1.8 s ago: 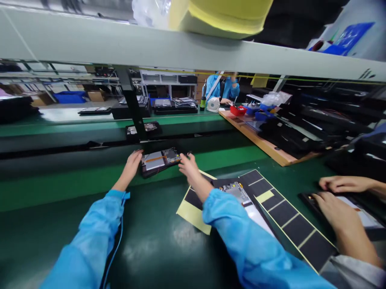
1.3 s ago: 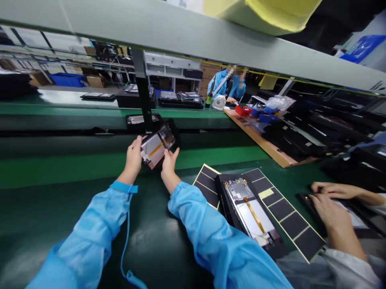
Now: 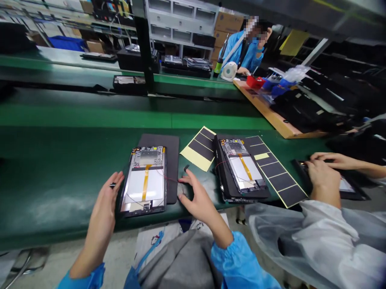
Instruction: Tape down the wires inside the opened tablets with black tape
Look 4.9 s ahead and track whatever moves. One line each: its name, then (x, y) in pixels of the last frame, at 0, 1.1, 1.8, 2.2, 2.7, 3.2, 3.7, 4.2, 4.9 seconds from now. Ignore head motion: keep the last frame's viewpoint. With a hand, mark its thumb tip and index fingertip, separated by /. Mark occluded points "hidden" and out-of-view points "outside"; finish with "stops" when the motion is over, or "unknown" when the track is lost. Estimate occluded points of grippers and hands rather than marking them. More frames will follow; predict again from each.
opened tablet with orange ribbon cable: (145, 180) (152, 168) stops
piece of black tape: (186, 168) (190, 171) (185, 172) (181, 173) (194, 183) (181, 192) (173, 192) (174, 177) (175, 185)
left hand: (108, 184)/(117, 175) (157, 226)/(173, 214) (150, 216)/(159, 197) (150, 209)/(159, 198) (162, 220)/(165, 207) (167, 211)/(170, 203) (167, 212)/(169, 206) (166, 211)/(169, 208) (166, 215)/(169, 211)
right hand: (182, 194)/(184, 170) (187, 187)/(190, 174) (171, 198)/(170, 180) (172, 198)/(177, 174) (186, 200)/(187, 184) (181, 201)/(181, 197) (175, 192)/(175, 195) (173, 177)/(177, 183) (172, 195)/(174, 199)

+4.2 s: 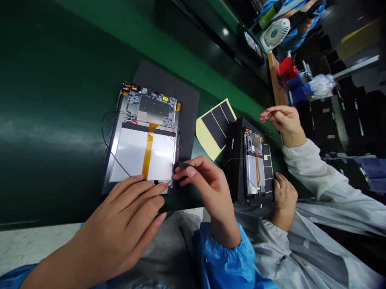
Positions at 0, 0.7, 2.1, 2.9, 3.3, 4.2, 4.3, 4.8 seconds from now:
piece of black tape: (183, 166) (176, 171) (181, 178) hidden hidden hidden hidden hidden
right hand: (184, 168)/(184, 174) (169, 185)/(171, 192) (176, 189)/(169, 191) (174, 190)/(172, 191) (173, 190)/(172, 196) (175, 189)/(175, 201) (175, 190)/(175, 199) (177, 184)/(181, 192)

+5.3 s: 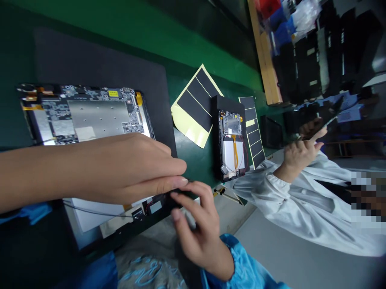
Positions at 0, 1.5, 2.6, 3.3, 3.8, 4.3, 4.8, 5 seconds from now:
right hand: (175, 211)/(169, 194) (169, 197)/(168, 207) (170, 191)/(170, 199) (163, 216)/(161, 196) (162, 216)/(154, 212) (162, 214)/(157, 212) (162, 213)/(159, 214) (164, 212)/(159, 215)

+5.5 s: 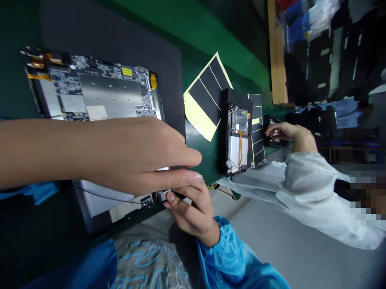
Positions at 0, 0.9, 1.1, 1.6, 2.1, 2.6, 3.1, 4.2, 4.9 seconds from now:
piece of black tape: hidden (197, 182) (192, 189) (195, 184) (198, 179) (198, 180) (198, 182) (207, 156) (220, 160)
left hand: (193, 173)/(161, 173) (192, 181)/(171, 181) (187, 193)/(159, 195) (189, 178)/(161, 187) (191, 181)/(163, 185) (196, 182)/(165, 184) (193, 183)/(164, 185) (214, 165)/(192, 158) (161, 168)/(184, 159)
right hand: (171, 201)/(166, 201) (165, 211)/(164, 197) (170, 210)/(166, 199) (169, 206)/(169, 186) (162, 208)/(164, 185) (169, 207)/(165, 190) (172, 197)/(167, 192) (227, 187)/(234, 162) (229, 163)/(219, 161)

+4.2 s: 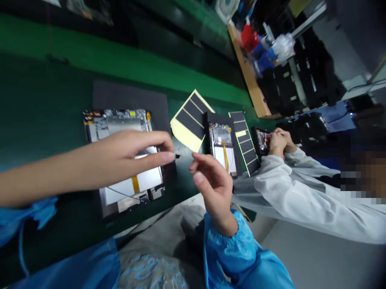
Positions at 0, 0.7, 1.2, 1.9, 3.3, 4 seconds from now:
piece of black tape: (177, 157) (194, 163) hidden hidden (158, 151) (158, 152)
left hand: (176, 159)/(171, 161) (152, 169)/(169, 164) (162, 144)/(155, 150) (156, 159)/(161, 171) (155, 139)/(155, 152) (156, 139)/(154, 152)
right hand: (192, 176)/(192, 158) (200, 164)/(195, 164) (160, 200)/(159, 177) (155, 204)/(157, 183) (163, 158)/(157, 156) (162, 161)/(156, 160)

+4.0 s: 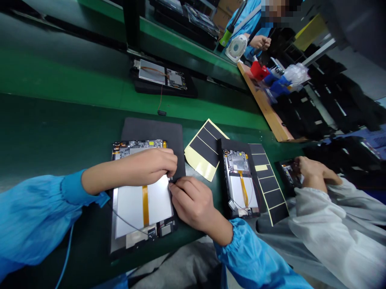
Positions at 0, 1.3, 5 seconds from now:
opened tablet with orange ribbon cable: (160, 75) (160, 75) (149, 95)
black foam mat: (166, 89) (166, 89) (146, 119)
left hand: (169, 166)/(167, 181) (169, 167)/(167, 181) (96, 63)/(98, 56)
right hand: (174, 190)/(167, 189) (174, 194)/(167, 191) (216, 72)/(216, 61)

